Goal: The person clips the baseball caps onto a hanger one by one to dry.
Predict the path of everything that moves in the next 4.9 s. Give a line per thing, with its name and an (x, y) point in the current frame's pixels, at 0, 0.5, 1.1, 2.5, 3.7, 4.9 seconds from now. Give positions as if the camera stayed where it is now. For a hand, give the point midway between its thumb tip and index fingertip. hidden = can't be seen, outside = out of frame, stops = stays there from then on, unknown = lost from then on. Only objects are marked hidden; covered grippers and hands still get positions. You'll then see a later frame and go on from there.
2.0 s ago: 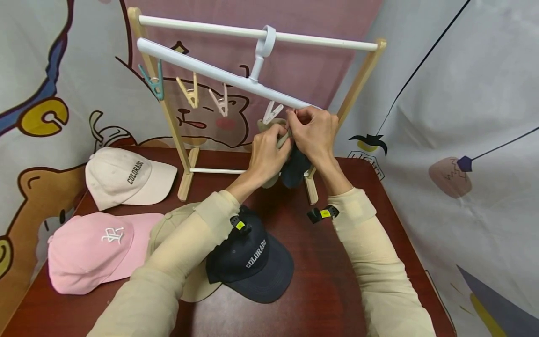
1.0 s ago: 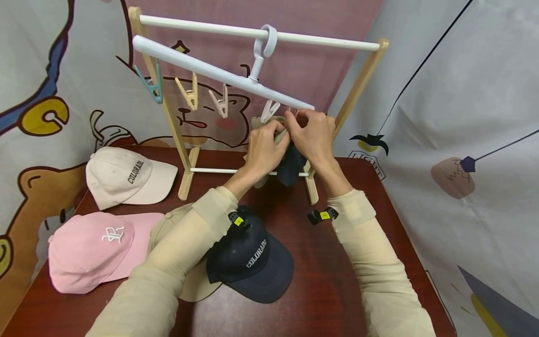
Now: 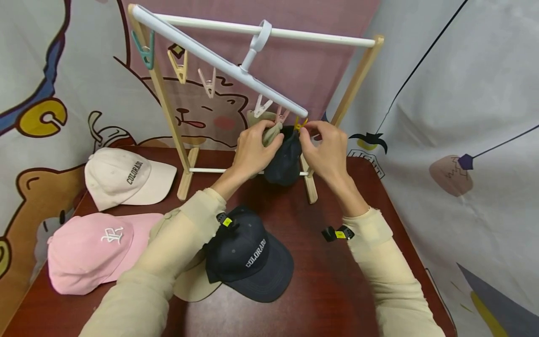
khaki baseball cap: (269, 138) (265, 140) (241, 155) stops
left hand: (285, 129) (271, 133) (242, 156) (231, 222) (234, 230) (234, 232)
right hand: (309, 127) (307, 139) (292, 146) (267, 114) (261, 101) (256, 96)

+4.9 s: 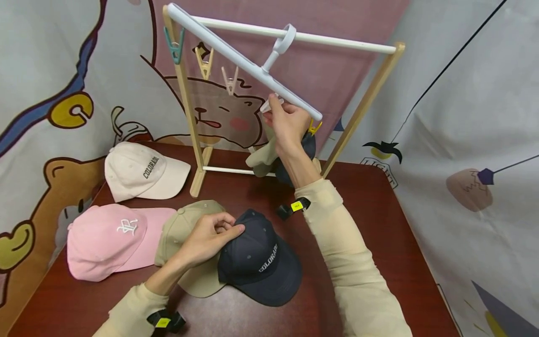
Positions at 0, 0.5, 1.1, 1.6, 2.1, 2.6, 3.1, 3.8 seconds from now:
white clip hanger: (259, 74) (260, 74) (265, 78) (277, 80) (281, 83) stops
navy Colorado baseball cap: (259, 257) (257, 258) (258, 257) (263, 255) (264, 248) (256, 220) (256, 189) (263, 166)
left hand: (246, 231) (244, 232) (248, 230) (257, 226) (268, 218) (272, 192) (269, 159) (271, 132)
right hand: (275, 99) (276, 100) (282, 101) (296, 100) (301, 102) stops

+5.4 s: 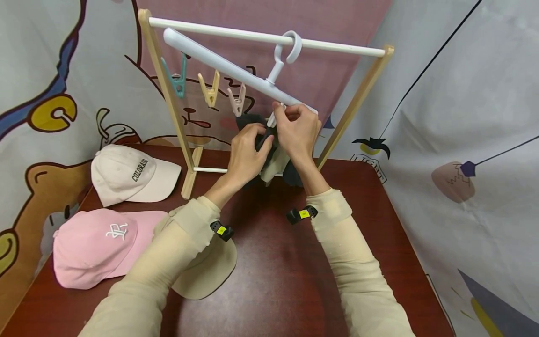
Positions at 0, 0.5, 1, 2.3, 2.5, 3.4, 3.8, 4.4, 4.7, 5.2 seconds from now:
left hand: (276, 134) (280, 135) (280, 135) (280, 130) (281, 130) (281, 131) (273, 134) (247, 142) (231, 154) (199, 177)
right hand: (285, 107) (285, 107) (285, 107) (283, 107) (284, 106) (292, 112) (293, 121) (290, 133) (282, 138) (264, 139)

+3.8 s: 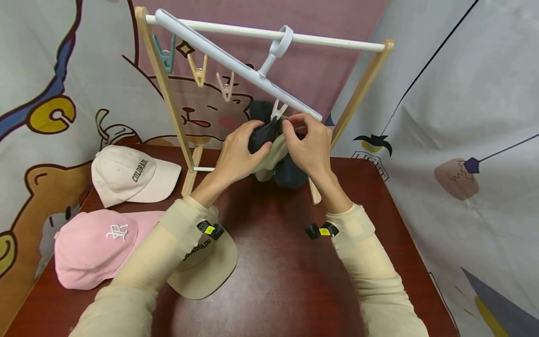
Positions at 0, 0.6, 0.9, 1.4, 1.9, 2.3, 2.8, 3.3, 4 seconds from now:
navy Colorado baseball cap: (262, 136) (250, 147) stops
khaki Colorado baseball cap: (202, 255) (202, 255) (202, 255) (202, 255) (202, 255) (202, 255) (202, 255) (180, 258) (178, 258)
left hand: (272, 132) (246, 142) (230, 154) (198, 177) (184, 196) (183, 207) (185, 214) (182, 219) (183, 219)
right hand: (292, 119) (289, 132) (281, 137) (263, 137) (248, 127) (240, 111) (233, 96) (229, 87) (222, 81)

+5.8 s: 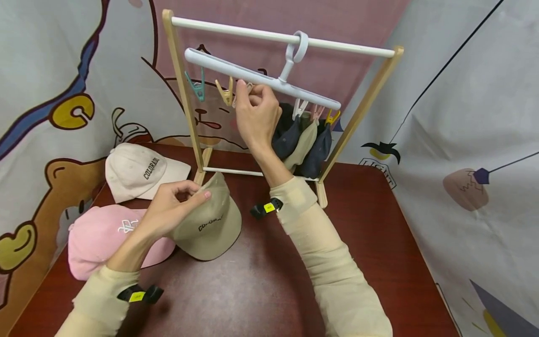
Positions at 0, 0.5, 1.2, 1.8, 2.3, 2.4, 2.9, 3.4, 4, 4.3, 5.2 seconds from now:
khaki Colorado baseball cap: (209, 221) (218, 199) (235, 170) (243, 163) (244, 163) (245, 163) (244, 163) (245, 163) (246, 163) (247, 162) (244, 156)
left hand: (213, 196) (222, 170) (240, 140) (252, 135) (256, 136) (256, 138) (257, 135) (254, 135) (251, 136) (250, 135) (254, 134)
right hand: (248, 87) (251, 94) (250, 102) (250, 105) (251, 106) (251, 107) (252, 107) (252, 108) (251, 109) (249, 108) (249, 104)

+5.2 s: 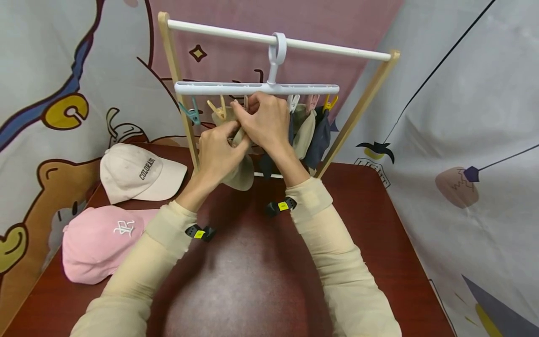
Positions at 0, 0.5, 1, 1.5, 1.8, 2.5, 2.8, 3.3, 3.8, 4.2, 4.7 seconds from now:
white clip hanger: (266, 88) (277, 89) (283, 89) (284, 89) (281, 87) stops
pink baseball cap: (109, 242) (109, 242) (109, 242) (109, 242) (109, 242) (109, 242) (109, 242) (109, 242) (109, 242) (127, 253) (132, 255)
left hand: (250, 134) (249, 142) (228, 157) (199, 172) (187, 181) (149, 193) (127, 193) (90, 202) (84, 216) (81, 223) (95, 224)
right hand: (245, 105) (254, 105) (261, 104) (264, 102) (261, 100) (262, 102) (264, 102) (259, 103) (249, 100) (241, 95) (239, 90)

